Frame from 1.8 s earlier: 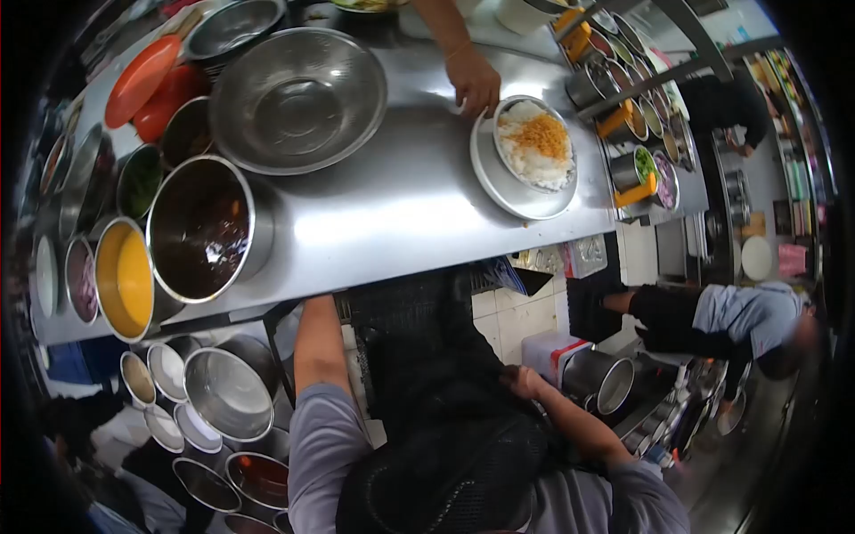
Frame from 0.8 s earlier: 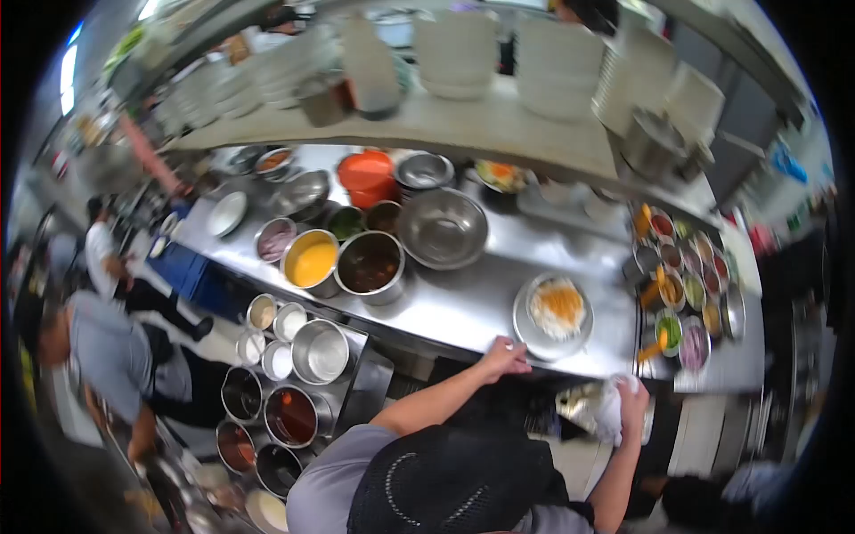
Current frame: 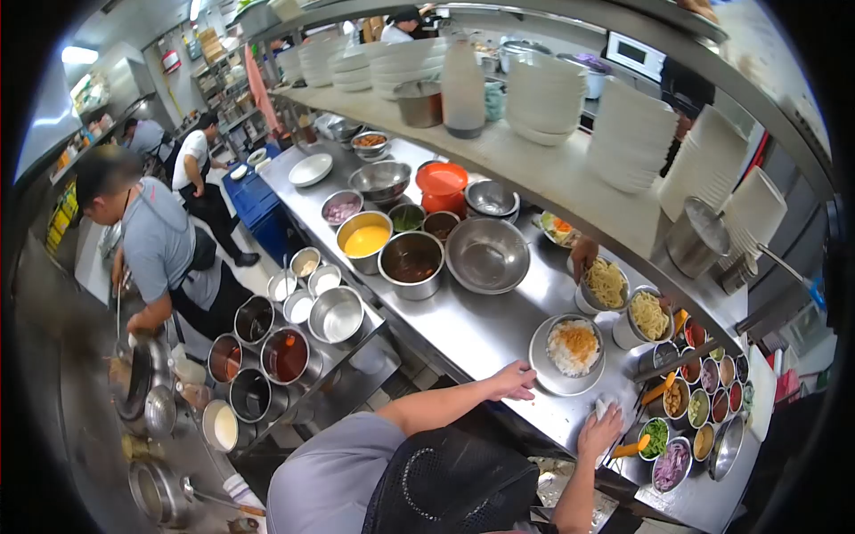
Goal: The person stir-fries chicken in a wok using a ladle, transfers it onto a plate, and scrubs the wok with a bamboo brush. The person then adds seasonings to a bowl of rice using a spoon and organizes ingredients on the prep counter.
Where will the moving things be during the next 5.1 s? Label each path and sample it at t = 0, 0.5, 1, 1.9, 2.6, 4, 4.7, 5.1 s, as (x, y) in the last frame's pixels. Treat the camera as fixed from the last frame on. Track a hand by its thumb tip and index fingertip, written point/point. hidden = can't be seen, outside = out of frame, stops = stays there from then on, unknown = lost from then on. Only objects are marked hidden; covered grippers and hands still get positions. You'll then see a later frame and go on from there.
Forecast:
white wiping cloth: (604, 417) (523, 403) (457, 333) (606, 415) (459, 336) hidden hidden hidden
left hand: (535, 367)/(531, 367) (397, 393)/(400, 394) (367, 387)/(368, 386) (358, 389)/(359, 387) (344, 399)/(343, 400) (445, 417)/(459, 424) (396, 413)/(414, 408) (397, 388)/(410, 380)
right hand: (595, 414)/(615, 401) (518, 399)/(540, 390) (437, 337)/(443, 319) (603, 409)/(618, 404) (447, 356)/(450, 336) (538, 403)/(532, 400) (456, 354)/(450, 354) (459, 470)/(461, 476)

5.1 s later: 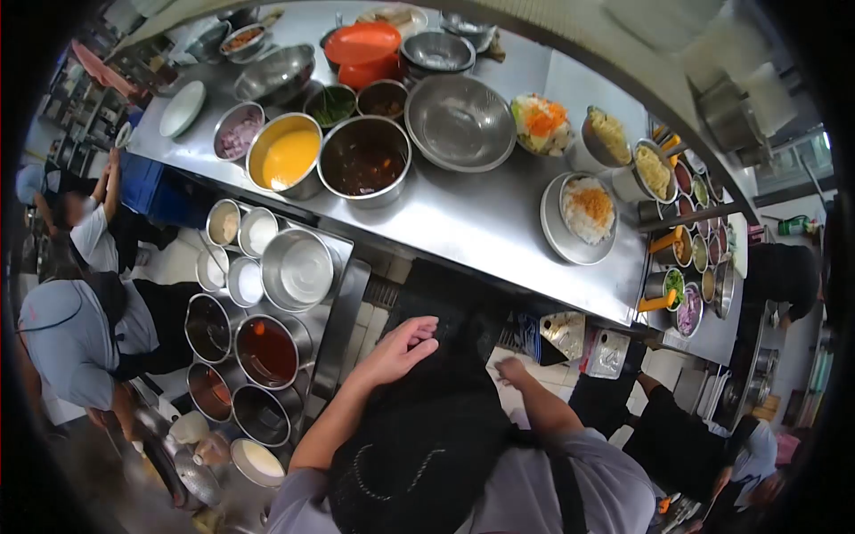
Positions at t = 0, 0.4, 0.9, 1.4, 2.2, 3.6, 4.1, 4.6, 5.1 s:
metal bowl of rice: (588, 210) (588, 210) (588, 210) (588, 210) (587, 216) (609, 493) (605, 501) (600, 516) (591, 525)
left hand: (432, 340)/(437, 319) (364, 348)/(363, 345) (418, 304)/(418, 307) (464, 309)/(460, 303) (574, 216)/(570, 211) (607, 494)/(615, 486) (605, 499)/(612, 494) (600, 513)/(605, 509) (592, 522)/(597, 518)
right hand: (492, 364)/(497, 368) (540, 365)/(536, 365) (540, 352)/(535, 354) (564, 351)/(559, 353) (520, 435)/(516, 435) outside outside outside outside

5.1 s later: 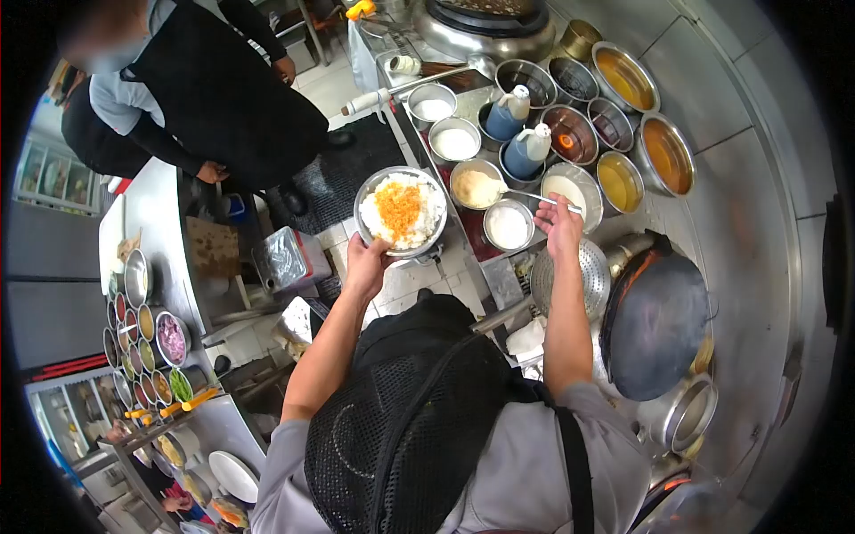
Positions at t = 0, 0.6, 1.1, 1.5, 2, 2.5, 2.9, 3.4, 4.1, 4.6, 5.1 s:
metal bowl of rice: (401, 211) (418, 206) (382, 215) (323, 260) (238, 385) (230, 474) stops
long metal spoon: (532, 196) (515, 162) (500, 131) (450, 129) (360, 180) (320, 253) (304, 280) (316, 274) (349, 305) (365, 312) (381, 319)
left hand: (388, 238)/(383, 220) (398, 231)/(395, 213) (361, 248)/(356, 235) (314, 296)/(307, 286) (247, 406)/(241, 405) (242, 484)/(240, 485) (240, 485)/(239, 484) (250, 499)/(253, 504) (181, 469)/(184, 467) (173, 451)/(176, 448) (212, 483)/(212, 485)
right hand: (562, 193)/(551, 192) (568, 182)/(551, 169) (533, 132)/(515, 124) (482, 119)/(468, 117) (378, 158)/(375, 156) (315, 225)/(319, 223) (298, 257)/(304, 253) (308, 266)/(316, 262) (341, 289)/(347, 290) (421, 286)/(426, 288) (380, 293)/(386, 290)

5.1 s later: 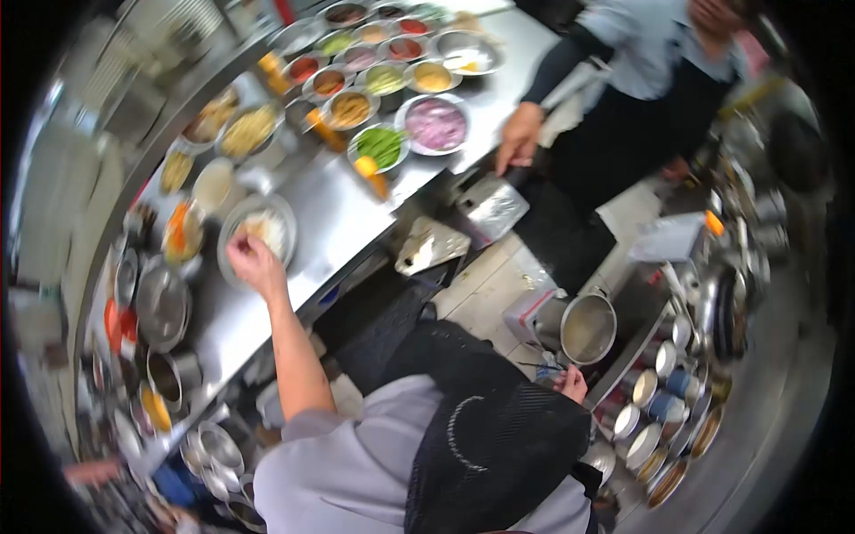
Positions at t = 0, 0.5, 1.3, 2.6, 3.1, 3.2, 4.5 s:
metal bowl of rice: (265, 235) (259, 243) (426, 223) (639, 314) (654, 328) (655, 328) (662, 304)
long metal spoon: (541, 367) (555, 330) (610, 351) (670, 372) (666, 381) (674, 385) (683, 368)
left hand: (251, 233)/(245, 232) (243, 267)/(241, 266) (401, 252)/(394, 223) (628, 316)/(634, 305) (645, 327)/(649, 319) (647, 327)/(651, 317) (653, 305)/(657, 296)
right hand: (573, 364)/(568, 363) (575, 328)/(570, 326) (636, 366)/(624, 359) (674, 383)/(668, 379) (672, 396)/(667, 389) (680, 401)/(675, 394) (689, 380)/(684, 375)

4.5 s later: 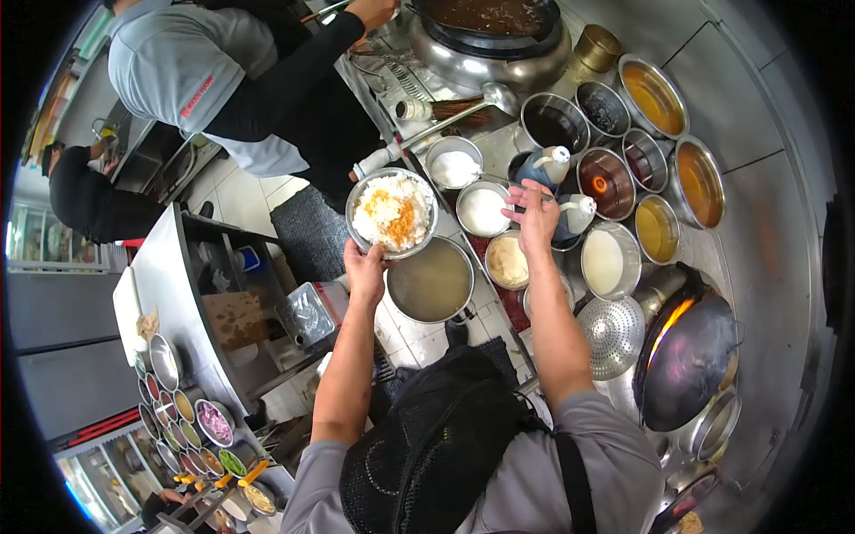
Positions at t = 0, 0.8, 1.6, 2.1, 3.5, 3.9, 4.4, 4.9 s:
metal bowl of rice: (391, 212) (348, 240) (156, 332) (157, 309) hidden hidden (227, 431) (227, 431)
long metal spoon: (508, 184) (503, 167) hidden hidden hidden hidden hidden hidden
wooden-handled ladle: hidden hidden hidden hidden (658, 496) (692, 462) (695, 496) (702, 469)
left hand: (380, 245)/(372, 230) (398, 228)/(391, 213) (195, 317)/(190, 318) (179, 285)/(186, 274) (610, 456)/(618, 454) (645, 435)/(650, 432) (688, 416)/(688, 409) (664, 395)/(679, 382)
right hand: (532, 180)/(524, 179) (545, 170)/(531, 166) (498, 187)/(525, 174) (407, 362)/(413, 344) (644, 499)/(646, 499) (689, 463)/(685, 461) (688, 508)/(686, 504) (693, 473)/(701, 470)

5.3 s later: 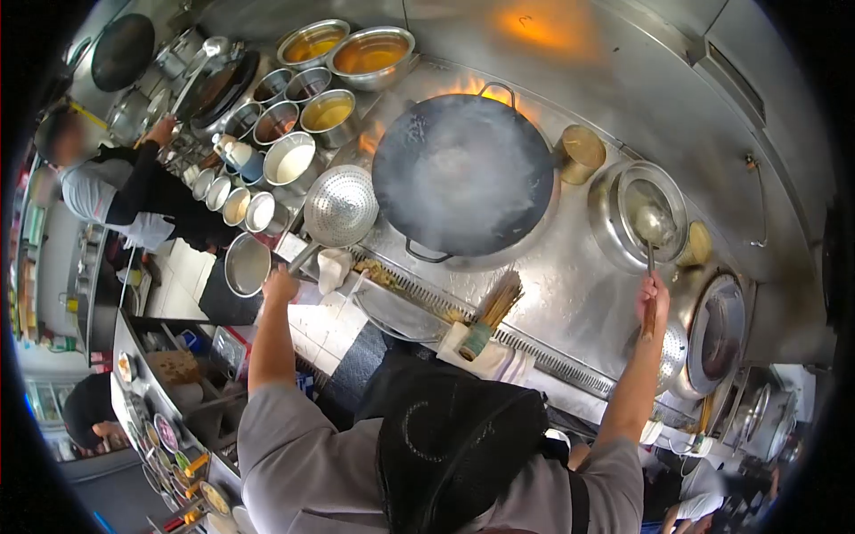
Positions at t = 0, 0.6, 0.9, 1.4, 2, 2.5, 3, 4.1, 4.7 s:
wooden-handled ladle: (651, 260) (599, 267) (514, 230) (496, 250) (654, 268) (628, 290) (690, 338) (525, 320) (525, 320)
steel-handled perforated skimmer: (341, 206) (339, 194) (439, 162) (429, 139) (334, 206) (341, 205) stops
bamboo brush: (490, 316) (490, 316) (490, 316) (490, 316) (490, 316) (490, 316) (490, 316) (502, 300) (467, 219)
small folded white rag: (333, 268) (333, 268) (333, 268) (333, 268) (333, 268) (333, 268) hidden (345, 257) (425, 260)
left hand: (294, 277)/(282, 264) (309, 298)/(306, 298) (395, 241)/(386, 239) (386, 242)/(383, 206) (309, 287)/(307, 278) (481, 198)/(476, 195) (358, 228)/(360, 210) (342, 252)/(350, 235) (428, 241)/(433, 241)
right hand: (656, 268)/(652, 271) (618, 287)/(607, 278) (509, 250)/(514, 232) (494, 278)/(503, 248) (650, 269)/(657, 265) (623, 308)/(623, 294) (674, 340)/(686, 338) (482, 324)/(514, 313) (477, 254)/(495, 236)

